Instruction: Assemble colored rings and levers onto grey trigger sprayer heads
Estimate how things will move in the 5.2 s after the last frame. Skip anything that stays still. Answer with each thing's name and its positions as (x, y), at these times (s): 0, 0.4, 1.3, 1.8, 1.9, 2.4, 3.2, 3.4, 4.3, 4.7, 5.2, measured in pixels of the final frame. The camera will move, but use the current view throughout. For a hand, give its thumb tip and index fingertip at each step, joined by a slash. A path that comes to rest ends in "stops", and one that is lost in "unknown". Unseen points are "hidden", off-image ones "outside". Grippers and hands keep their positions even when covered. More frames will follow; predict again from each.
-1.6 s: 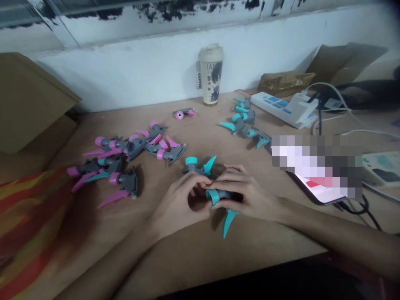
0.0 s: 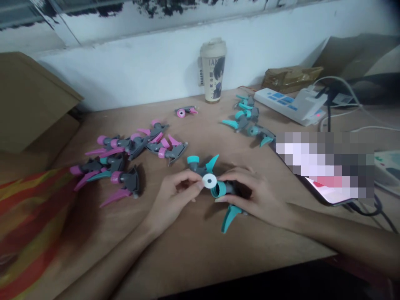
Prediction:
grey sprayer head with teal ring and lever: (229, 195) (227, 198) (227, 198) (227, 199) (227, 199) (228, 200) (228, 202) (227, 204) (228, 204) (227, 204) (230, 212)
white round gasket: (209, 181) (214, 191) (218, 193) (216, 193) (216, 193) (217, 193) (217, 198) (216, 199) (218, 198) hidden hidden
left hand: (202, 182)/(204, 190) (211, 189)/(208, 199) (213, 197)/(214, 195) (214, 197)/(212, 191) (215, 197)/(213, 192) (214, 195)/(212, 191) (218, 198)/(213, 200) (218, 200)/(212, 199) (210, 198)/(214, 197) (213, 202)/(217, 199) (214, 205)/(221, 206)
right hand: (221, 200)/(218, 182) (220, 203)/(215, 185) (221, 204)/(216, 186) (221, 204)/(215, 186) (221, 204)/(215, 186) (222, 206)/(216, 187) (222, 209)/(216, 190) (222, 214)/(215, 193) (222, 213)/(217, 191) (220, 211)/(216, 193) (225, 221)/(218, 196)

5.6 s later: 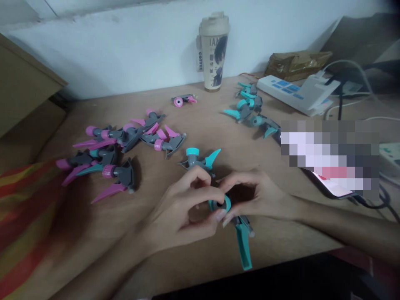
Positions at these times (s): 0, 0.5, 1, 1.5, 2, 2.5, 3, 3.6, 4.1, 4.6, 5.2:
grey sprayer head with teal ring and lever: (233, 215) (228, 197) (226, 198) (227, 199) (226, 193) (230, 172) (238, 170) (232, 123) stops
grey sprayer head with teal ring and lever: (200, 162) (200, 162) (200, 162) (200, 162) (200, 162) (200, 162) (198, 169) (198, 165) (193, 175) (216, 170) (216, 176)
white round gasket: hidden (222, 186) (219, 187) (219, 189) (217, 183) (225, 165) (229, 166) (224, 126) stops
left hand: (219, 211)/(225, 207) (218, 204)/(222, 195) (219, 200)/(218, 191) (218, 199)/(221, 189) (214, 194)/(224, 187) (195, 169)/(189, 151) (205, 182)/(201, 166) (201, 176)/(195, 159) (202, 181)/(192, 160) (193, 172)/(206, 167) (206, 180)/(208, 176)
right hand: (229, 224)/(219, 199) (227, 202)/(222, 180) (224, 200)/(220, 180) (223, 201)/(219, 182) (222, 198)/(220, 178) (226, 180)/(227, 161) (234, 176)/(229, 159) (228, 123)/(225, 114) (201, 195)/(193, 178) (214, 174)/(210, 170) (215, 170)/(215, 179)

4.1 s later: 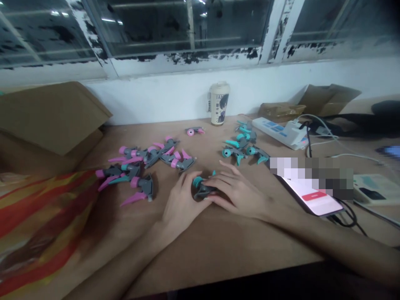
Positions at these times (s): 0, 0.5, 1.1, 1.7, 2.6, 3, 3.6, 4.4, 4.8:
grey sprayer head with teal ring and lever: (204, 187) (221, 183) (220, 189) (219, 192) (223, 193) (220, 193) (220, 192) (220, 194) (220, 199)
left hand: (209, 193)/(203, 176) (205, 183)/(213, 181) (213, 192)/(214, 189) (212, 196)/(214, 200) (211, 201)/(211, 199) (210, 201)/(211, 200) (205, 201)/(211, 196) (211, 198)/(210, 201) (208, 205)/(210, 203)
right hand: (210, 202)/(204, 189) (219, 186)/(217, 184) (220, 184)/(220, 192) (218, 190)/(219, 194) (219, 190)/(222, 198) (218, 188)/(220, 196) (217, 192)/(220, 194) (219, 192)/(211, 180) (219, 209)/(207, 189)

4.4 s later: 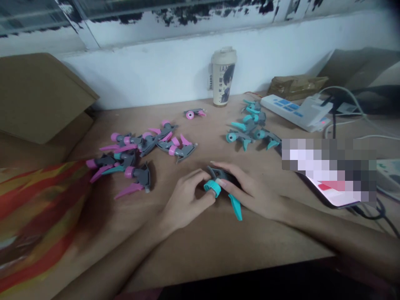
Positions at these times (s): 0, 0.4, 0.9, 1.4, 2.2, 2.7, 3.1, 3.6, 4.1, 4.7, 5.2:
left hand: (213, 190)/(212, 192) (209, 196)/(212, 194) (213, 195)/(217, 190) (216, 192)/(218, 188) (217, 187)/(215, 195) (218, 187)/(220, 189) (209, 182)/(215, 181) (206, 181)/(216, 180) (206, 180)/(215, 182) (211, 184)/(216, 184) (206, 178)/(213, 181)
right hand: (222, 183)/(213, 169) (222, 201)/(209, 179) (222, 197)/(218, 185) (221, 198)/(218, 185) (217, 197)/(219, 185) (219, 194)/(218, 184) (219, 192)/(219, 177) (218, 193)/(221, 181) (217, 198)/(220, 186) (217, 196)/(219, 183) (218, 193)/(217, 179)

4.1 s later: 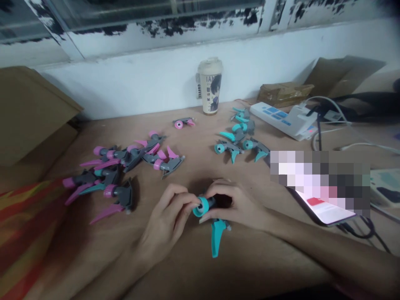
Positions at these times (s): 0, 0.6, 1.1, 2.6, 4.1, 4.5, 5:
grey sprayer head with teal ring and lever: (211, 212) (212, 210) (210, 209) (211, 210) (213, 212) (212, 208) (210, 203)
left hand: (189, 202)/(199, 204) (196, 206)/(201, 206) (190, 201)/(197, 203) (196, 208)/(200, 202) (196, 210)/(201, 208) (195, 206)/(199, 210) (202, 222)/(208, 202)
right hand: (201, 223)/(205, 208) (202, 220)/(205, 204) (203, 216)/(203, 200) (205, 220)/(202, 199) (206, 218)/(205, 202) (207, 213)/(207, 196) (209, 210)/(207, 195)

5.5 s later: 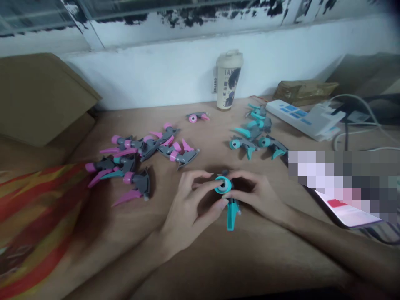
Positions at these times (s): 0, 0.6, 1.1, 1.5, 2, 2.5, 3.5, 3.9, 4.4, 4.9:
grey sprayer head with teal ring and lever: (227, 192) (242, 130) (236, 126) stops
grey sprayer head with teal ring and lever: (122, 166) (122, 169) (122, 171) (162, 158) (248, 200) (244, 202) (240, 193) (240, 192) (239, 189) (237, 193)
left hand: (220, 202)/(226, 186) (134, 167)/(143, 162) (128, 174)/(123, 180) (158, 184)/(151, 179) (236, 209)/(228, 215) (231, 203)/(232, 193) (220, 192)/(223, 185) (222, 192)/(227, 194) (208, 187)/(211, 191) (212, 184)/(212, 193)
right hand: (225, 195)/(224, 182) (239, 120)/(243, 115) (237, 176)/(231, 163) (255, 184)/(238, 160) (234, 189)/(235, 191) (232, 181)/(232, 193) (236, 183)/(237, 189) (235, 188)/(235, 187) (236, 182)/(233, 163) (228, 198)/(224, 181)

